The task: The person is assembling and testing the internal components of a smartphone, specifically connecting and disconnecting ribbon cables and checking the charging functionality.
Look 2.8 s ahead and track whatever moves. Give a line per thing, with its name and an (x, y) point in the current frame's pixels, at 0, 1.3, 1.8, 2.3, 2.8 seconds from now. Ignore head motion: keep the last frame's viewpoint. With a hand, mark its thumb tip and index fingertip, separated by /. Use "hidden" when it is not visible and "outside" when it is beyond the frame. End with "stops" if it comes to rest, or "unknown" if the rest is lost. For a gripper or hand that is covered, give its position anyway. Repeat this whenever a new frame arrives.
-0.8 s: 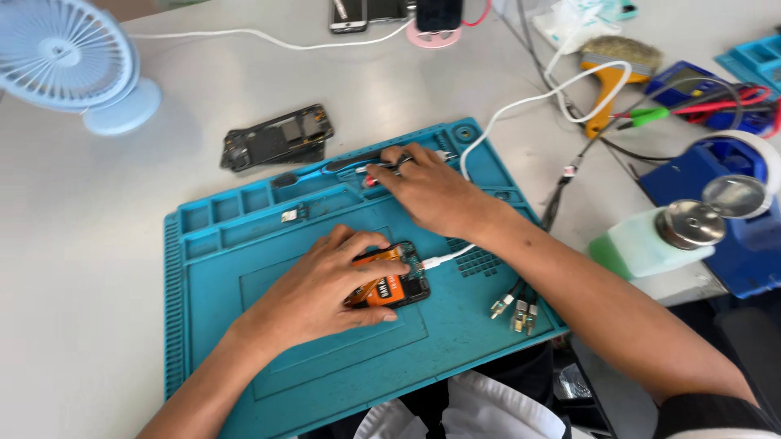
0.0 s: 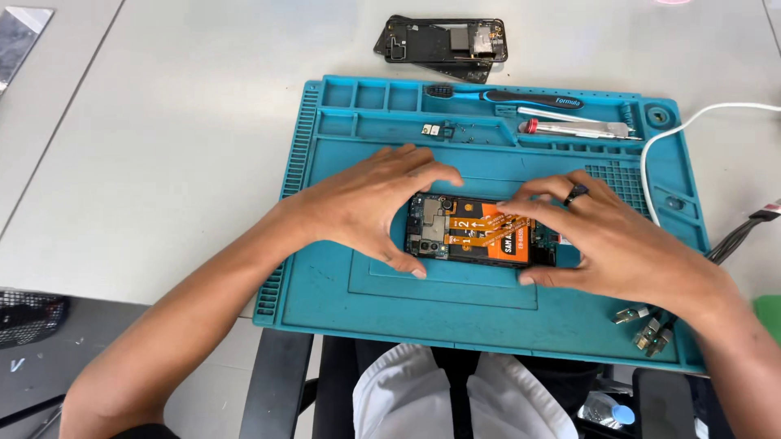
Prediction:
left hand: (423, 281)/(457, 190) (437, 274)/(463, 199) (436, 272)/(465, 196) (438, 272)/(467, 196) (440, 263)/(460, 201)
right hand: (528, 285)/(499, 209) (520, 276)/(510, 208) (520, 276)/(511, 209) (523, 276)/(514, 208) (544, 278)/(541, 210)

